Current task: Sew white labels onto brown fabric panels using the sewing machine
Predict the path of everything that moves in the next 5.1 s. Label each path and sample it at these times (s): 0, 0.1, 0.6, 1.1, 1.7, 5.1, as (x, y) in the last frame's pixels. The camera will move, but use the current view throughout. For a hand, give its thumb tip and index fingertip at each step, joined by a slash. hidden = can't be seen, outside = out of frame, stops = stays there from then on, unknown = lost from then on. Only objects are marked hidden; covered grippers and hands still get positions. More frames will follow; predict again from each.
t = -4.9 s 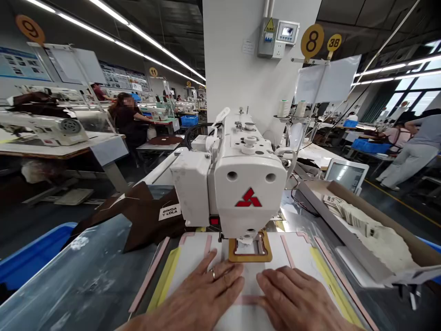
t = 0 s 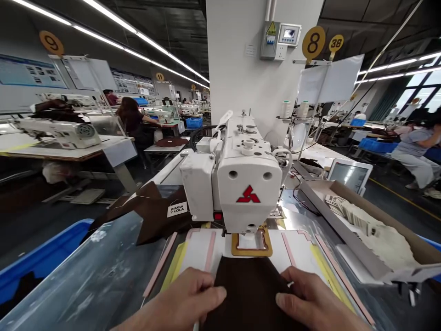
brown fabric panel: (249, 299) (247, 295) (256, 278) (252, 276) (253, 272) (254, 249)
left hand: (228, 289)/(208, 313) (224, 278)/(206, 294) (227, 248)/(211, 262) (217, 229)/(209, 249) (223, 262)/(231, 239) unknown
right hand: (277, 292)/(279, 299) (277, 275)/(273, 278) (279, 246)/(275, 237) (279, 227)/(277, 228) (275, 248)/(266, 234) (379, 231)/(384, 237)

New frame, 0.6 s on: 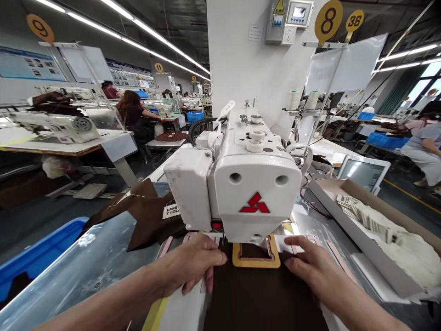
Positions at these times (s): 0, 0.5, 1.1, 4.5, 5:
brown fabric panel: (260, 290) (256, 286) (257, 282) (258, 255) (258, 255)
left hand: (229, 259)/(210, 275) (217, 235)/(208, 258) (224, 273)/(233, 246) unknown
right hand: (288, 256)/(282, 243) (288, 234)/(285, 233) (282, 257)/(272, 239) (408, 242)/(413, 249) (373, 237)/(383, 242)

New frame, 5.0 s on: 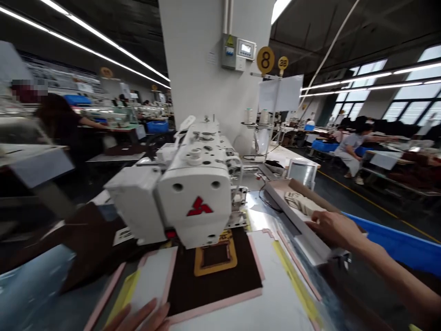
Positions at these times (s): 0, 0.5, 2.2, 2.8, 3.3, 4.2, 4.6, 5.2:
white BIMBA Y LOLA label: hidden hidden (260, 272) (217, 280) (220, 257) stops
right hand: (308, 223)/(315, 225) (307, 221)/(302, 218) (267, 257)/(261, 242) (221, 269)/(233, 290) (221, 251)/(230, 258) (221, 272)/(214, 273) (218, 282)/(213, 273) (215, 278)/(211, 272)

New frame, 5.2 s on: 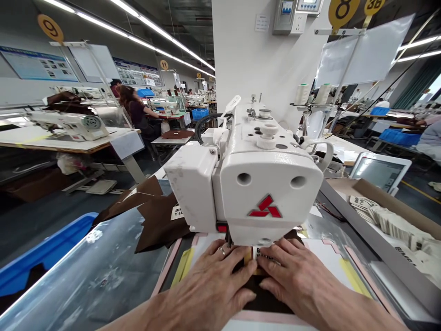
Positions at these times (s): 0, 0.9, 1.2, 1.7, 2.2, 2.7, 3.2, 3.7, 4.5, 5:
left hand: (249, 291)/(259, 270) (251, 303)/(263, 265) (257, 309)/(261, 272) (253, 301)/(261, 266) (251, 295)/(258, 263) (248, 294)/(264, 265) (242, 284)/(256, 266) (223, 294)/(239, 265) (224, 294)/(238, 259) (224, 293)/(238, 259)
right hand: (262, 277)/(256, 268) (258, 289)/(253, 262) (259, 288)/(255, 265) (260, 293)/(256, 268) (265, 289)/(250, 260) (266, 291)/(253, 265) (265, 292)/(254, 269) (264, 295)/(257, 273) (262, 291)/(258, 272) (266, 287)/(255, 266)

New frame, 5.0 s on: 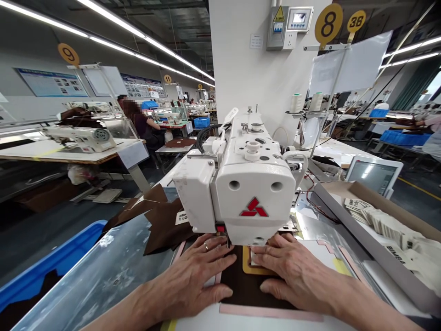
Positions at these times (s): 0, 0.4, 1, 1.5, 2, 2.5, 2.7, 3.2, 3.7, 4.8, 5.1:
brown fabric panel: (259, 276) (259, 276) (259, 276) (259, 276) (259, 276) (256, 271) (254, 261) (256, 260) (250, 266) (247, 275) (246, 273)
white BIMBA Y LOLA label: (260, 255) (261, 255) (260, 255) (260, 255) (259, 256) (258, 253) (256, 249) (257, 248) (254, 249) (246, 255) (245, 255)
left hand: (224, 291)/(238, 259) (226, 292)/(238, 260) (225, 291)/(237, 260) (226, 292)/(237, 259) (226, 294)/(237, 260) (226, 283)/(239, 255) (228, 273)/(240, 249) (228, 271)/(238, 247) (220, 278)/(232, 250) (240, 292)/(248, 260) (241, 298)/(252, 256)
right hand: (263, 284)/(253, 266) (264, 286)/(251, 264) (262, 285)/(249, 264) (262, 284)/(249, 264) (261, 285)/(248, 264) (262, 277)/(248, 259) (262, 267)/(251, 256) (263, 264)/(252, 255) (267, 271)/(255, 257) (255, 302)/(244, 266) (256, 296)/(247, 271)

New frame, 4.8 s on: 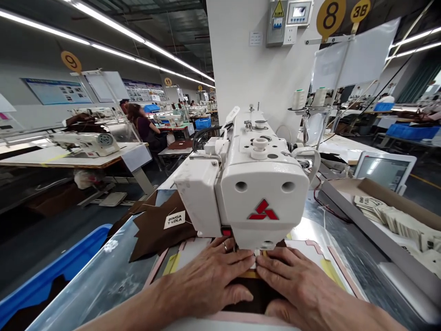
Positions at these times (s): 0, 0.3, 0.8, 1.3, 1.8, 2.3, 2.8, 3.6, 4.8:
brown fabric panel: (256, 279) (256, 279) (254, 278) (256, 279) (255, 279) (258, 279) (260, 277) (258, 271) (258, 265)
left hand: (250, 298)/(257, 263) (251, 304)/(260, 259) (250, 295)/(265, 259) (243, 296)/(257, 263) (243, 299)/(261, 265) (244, 298)/(261, 267) (237, 293)/(260, 266) (239, 283)/(258, 259) (217, 288)/(234, 262)
right hand: (265, 308)/(252, 270) (267, 303)/(256, 275) (268, 303)/(257, 278) (265, 301)/(255, 274) (268, 306)/(257, 272) (296, 295)/(286, 276) (292, 288)/(286, 278) (293, 284)/(285, 271) (307, 294)/(292, 281)

